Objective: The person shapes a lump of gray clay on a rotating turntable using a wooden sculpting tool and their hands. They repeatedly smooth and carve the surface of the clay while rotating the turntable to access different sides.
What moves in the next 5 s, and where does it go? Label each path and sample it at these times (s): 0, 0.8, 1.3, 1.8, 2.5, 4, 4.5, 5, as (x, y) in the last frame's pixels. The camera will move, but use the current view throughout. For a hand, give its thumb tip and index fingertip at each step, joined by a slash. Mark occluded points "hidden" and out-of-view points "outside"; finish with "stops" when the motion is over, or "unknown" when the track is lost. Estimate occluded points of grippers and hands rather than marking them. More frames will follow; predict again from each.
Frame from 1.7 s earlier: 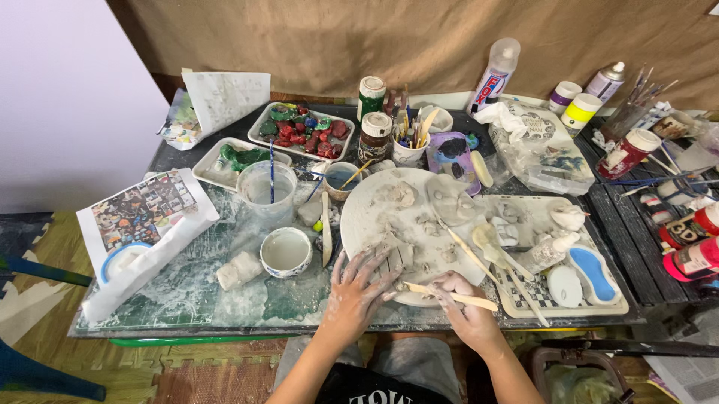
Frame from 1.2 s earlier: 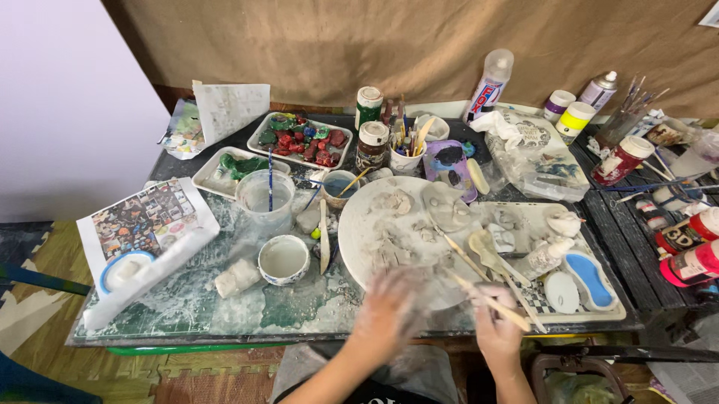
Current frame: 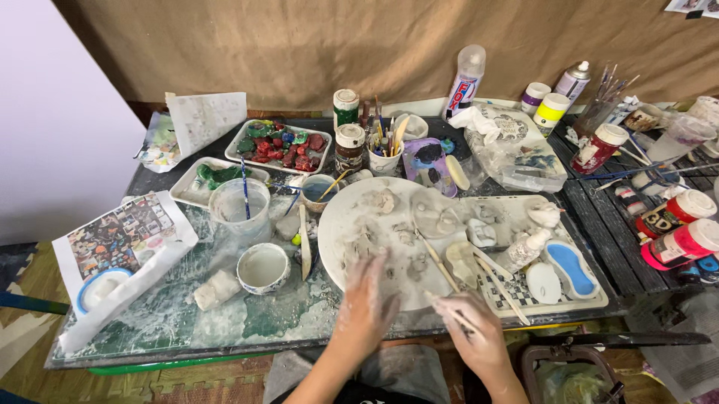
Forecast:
wooden sculpting tool: (453, 314) (430, 286) (427, 291) (407, 306) (401, 313) (394, 290) (433, 273) (417, 302)
left hand: (399, 299)/(383, 252) (366, 292)/(340, 252) (368, 297)/(343, 249) (378, 313)/(341, 260) (380, 316)/(346, 261) (368, 311)/(339, 260) (355, 279)/(359, 260) (358, 287)/(356, 261)
right hand: (444, 314)/(441, 304) (431, 297)/(428, 281) (426, 293)/(419, 288) (406, 304)/(401, 298) (399, 309)/(396, 302) (383, 288)/(379, 290) (432, 275)/(422, 268) (414, 304)/(416, 300)

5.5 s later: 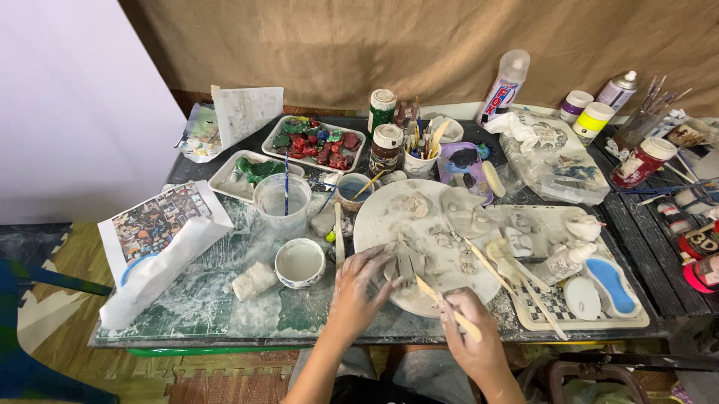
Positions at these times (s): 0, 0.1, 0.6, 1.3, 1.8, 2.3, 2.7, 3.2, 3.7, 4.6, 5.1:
wooden sculpting tool: (448, 307) (461, 304) (467, 307) (440, 303) (435, 314) (450, 312) (445, 285) (447, 281) (495, 268) (462, 288) (451, 286)
left hand: (396, 287)/(391, 257) (397, 288)/(392, 258) (393, 286)/(385, 256) (394, 284)/(384, 254) (385, 280)/(380, 250) (389, 280)/(383, 251) (387, 281)/(382, 250) (398, 297)/(403, 273) (410, 318)/(416, 282) (408, 283)/(377, 232) (388, 264)/(372, 229)
right hand: (444, 309)/(445, 308) (454, 302)/(452, 296) (466, 311)/(461, 295) (437, 306)/(440, 298) (432, 310)/(433, 307) (456, 322)/(446, 310) (447, 295)/(438, 286) (459, 290)/(442, 283) (496, 276)/(489, 267) (469, 298)/(458, 288) (454, 296)/(446, 283)

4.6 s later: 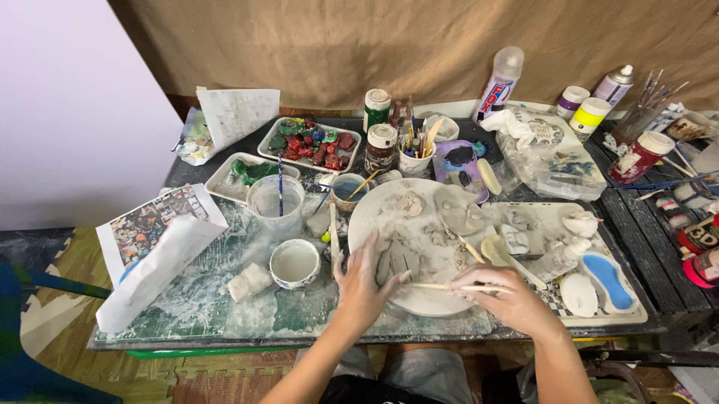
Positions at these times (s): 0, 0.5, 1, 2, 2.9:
wooden sculpting tool: (458, 287) (448, 286) (471, 290) (450, 268) (462, 273)
left hand: (405, 282)/(374, 233) (384, 264)/(368, 229) (400, 289)/(367, 226) (392, 277)/(374, 243) (419, 293)/(399, 221)
right hand: (466, 297)/(455, 287) (451, 295)/(442, 283) (476, 301)/(468, 287) (450, 263)/(439, 262) (462, 274)/(455, 276)

